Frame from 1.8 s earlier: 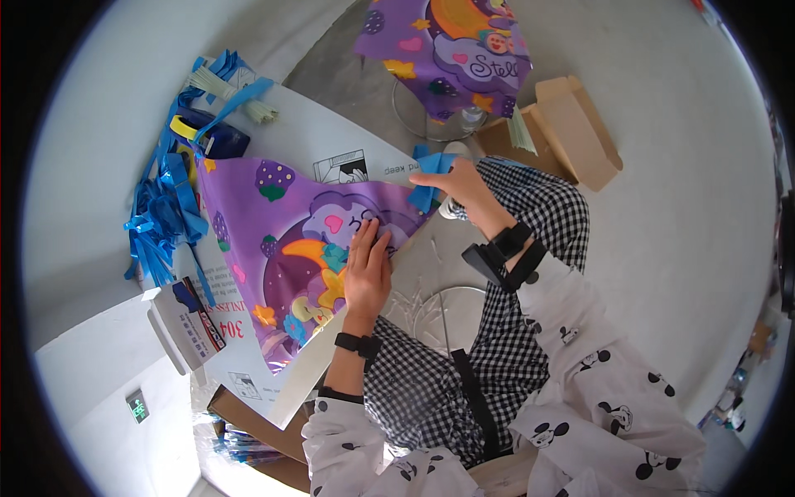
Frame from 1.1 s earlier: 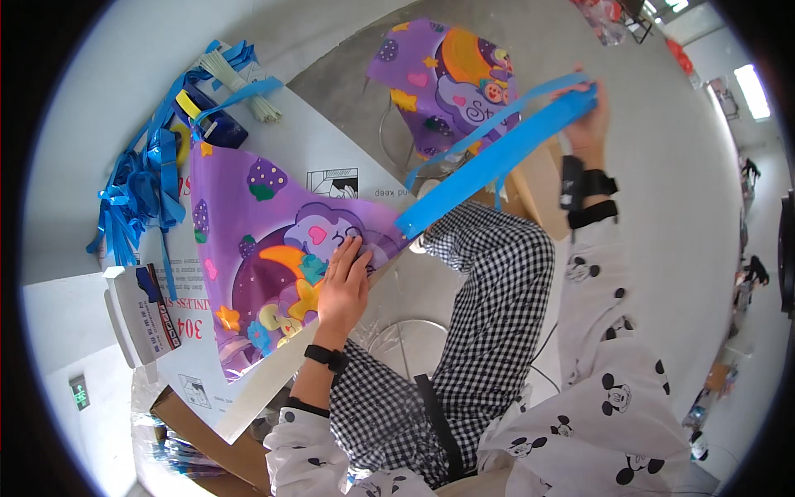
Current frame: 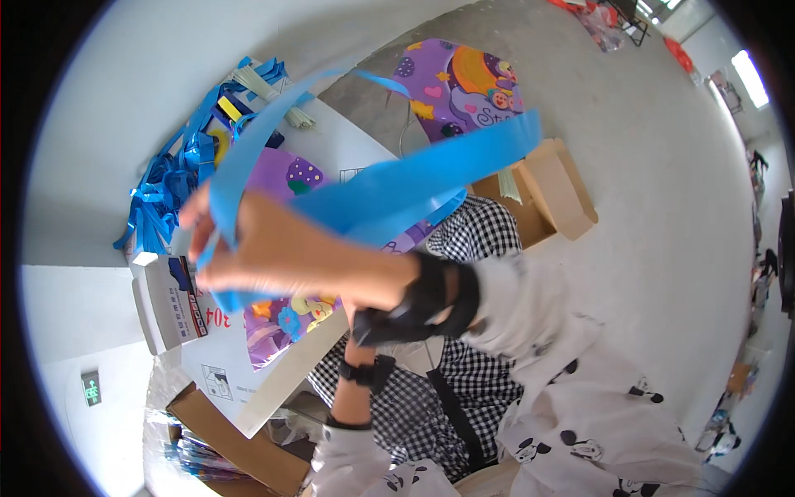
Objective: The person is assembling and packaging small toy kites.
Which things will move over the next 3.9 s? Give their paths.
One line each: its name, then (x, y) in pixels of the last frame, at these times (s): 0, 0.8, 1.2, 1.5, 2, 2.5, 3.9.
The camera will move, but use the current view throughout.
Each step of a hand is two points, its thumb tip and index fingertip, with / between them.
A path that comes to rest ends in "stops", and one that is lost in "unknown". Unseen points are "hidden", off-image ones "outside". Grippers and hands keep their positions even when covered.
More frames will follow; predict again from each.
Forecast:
purple kite with blue ribbon tails: (298, 230) (308, 230) (307, 240) (316, 239) (319, 228) (320, 227) (300, 241)
left hand: (357, 274)/(354, 259) (291, 330)/(288, 312) (268, 326)/(268, 309) (254, 337)/(253, 319) (211, 377)/(212, 365) (212, 413)/(208, 415) (280, 363)/(280, 359)
right hand: (213, 280)/(198, 222) (263, 374)/(252, 353) (359, 275)/(344, 243) (365, 270)/(355, 242) (368, 264)/(357, 238) (373, 260)/(359, 235) (373, 258)/(356, 235)

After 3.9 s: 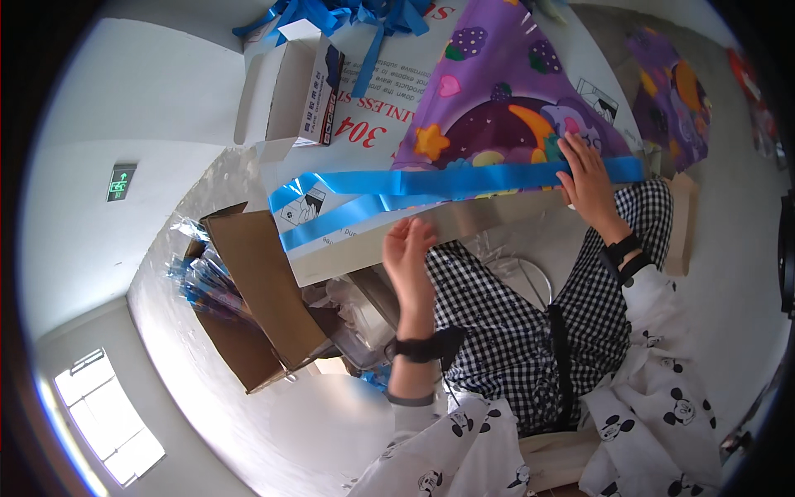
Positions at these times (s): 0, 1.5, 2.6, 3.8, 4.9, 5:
purple kite with blue ribbon tails: (509, 109) (509, 111) (513, 109) (522, 99) (512, 117) (495, 117)
left hand: (407, 221)/(401, 217) (374, 183)/(352, 179) (457, 176)/(451, 150) (446, 183)/(401, 144) (447, 182)/(437, 149) (442, 183)/(432, 150)
right hand: (561, 171)/(562, 140) (560, 172)/(562, 141) (500, 197)/(521, 129) (519, 129)/(491, 86) (681, 149)/(693, 149) (666, 148)/(682, 143)

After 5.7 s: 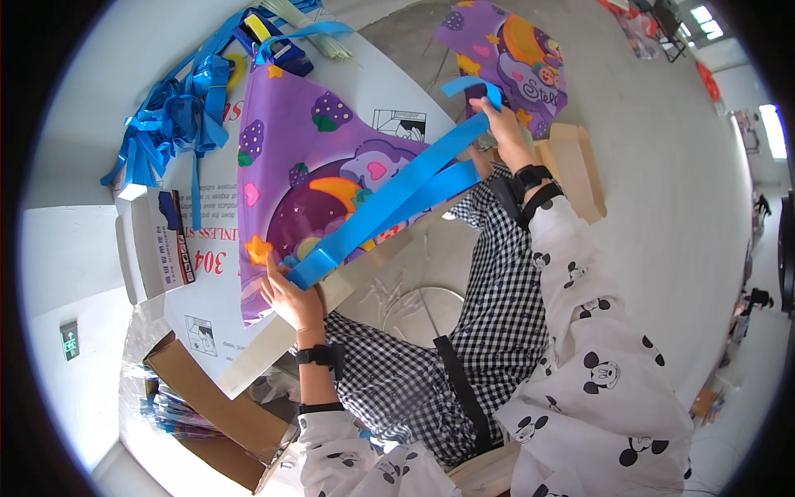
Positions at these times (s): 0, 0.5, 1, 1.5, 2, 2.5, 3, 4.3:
left hand: (296, 273)/(268, 253) (294, 274)/(266, 255) (297, 278)/(274, 254) (294, 278)/(274, 252) (297, 282)/(275, 253) (302, 284)/(285, 245) (371, 259)/(358, 229) (369, 253)/(358, 226)
right hand: (479, 98)/(472, 101) (466, 115)/(454, 141) (433, 83)/(434, 89) (539, 97)/(534, 82) (530, 125)/(529, 108) (531, 126)/(532, 107) (532, 125)/(531, 106) (374, 243)/(359, 209)

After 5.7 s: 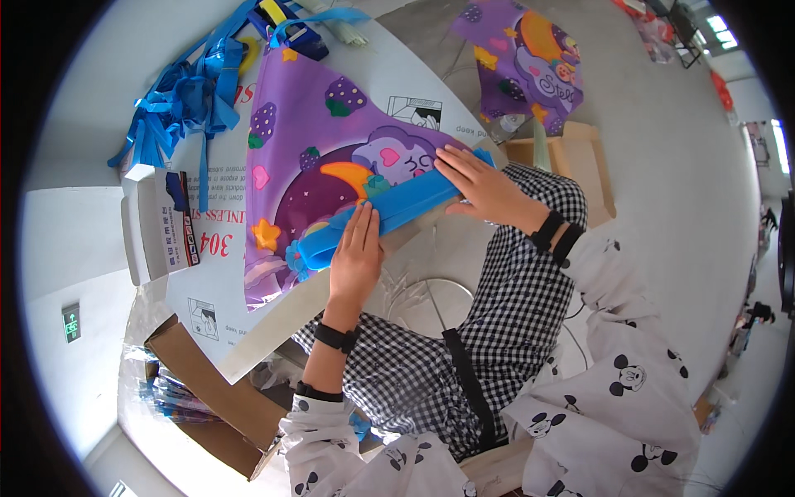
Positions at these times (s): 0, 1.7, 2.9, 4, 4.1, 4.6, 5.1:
purple kite with blue ribbon tails: (329, 171) (334, 179) (339, 182) (348, 172) (334, 173) (316, 182) (308, 193)
left hand: (375, 241)/(373, 211) (366, 244)/(352, 235) (341, 217)/(328, 223) (375, 227)/(372, 197) (365, 228)/(362, 199) (348, 247)/(337, 219) (346, 262)/(328, 235)
right hand: (450, 210)/(440, 161) (461, 178)/(462, 172) (456, 153)/(466, 135) (389, 221)/(393, 167) (414, 188)/(421, 139) (546, 183)/(547, 188) (551, 189)/(551, 193)

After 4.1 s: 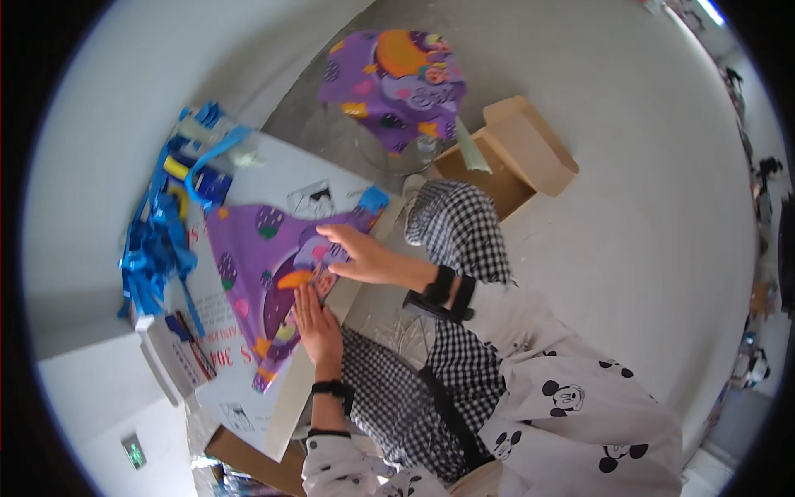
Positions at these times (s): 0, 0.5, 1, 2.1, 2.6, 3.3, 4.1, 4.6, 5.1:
purple kite with blue ribbon tails: (281, 273) (272, 284) (272, 294) (288, 269) (290, 277) stops
thin white kite rod: hidden hidden hidden (388, 199) (320, 267) (315, 297) (322, 281) (317, 298) (322, 304)
left hand: (324, 306)/(311, 285) (316, 326)/(300, 307) (319, 338)/(299, 321) (337, 295)/(322, 273) (339, 302)/(326, 280) (341, 310)/(327, 291) (334, 305)/(326, 291) (339, 310)/(329, 297) (345, 311)/(333, 294)
right hand: (336, 267)/(323, 224) (493, 178)/(497, 182) (505, 178)/(506, 182) (533, 230)/(529, 229) (401, 171)/(395, 172) (406, 157)/(403, 153) (421, 151)/(412, 152) (233, 156)/(235, 148) (212, 155)/(218, 151)

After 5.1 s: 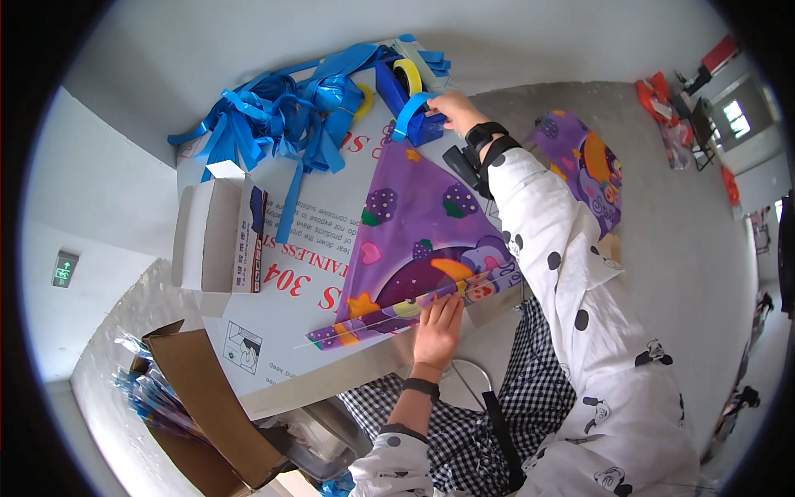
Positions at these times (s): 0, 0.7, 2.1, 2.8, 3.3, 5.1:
thin white kite rod: (441, 301) (443, 298) (452, 287) (454, 287) (448, 286) (438, 297)
right hand: (426, 100)/(428, 101) (434, 110)/(435, 111) (466, 280)/(477, 280) (469, 265)/(474, 270) (464, 275)/(473, 273) (443, 222)/(436, 217)

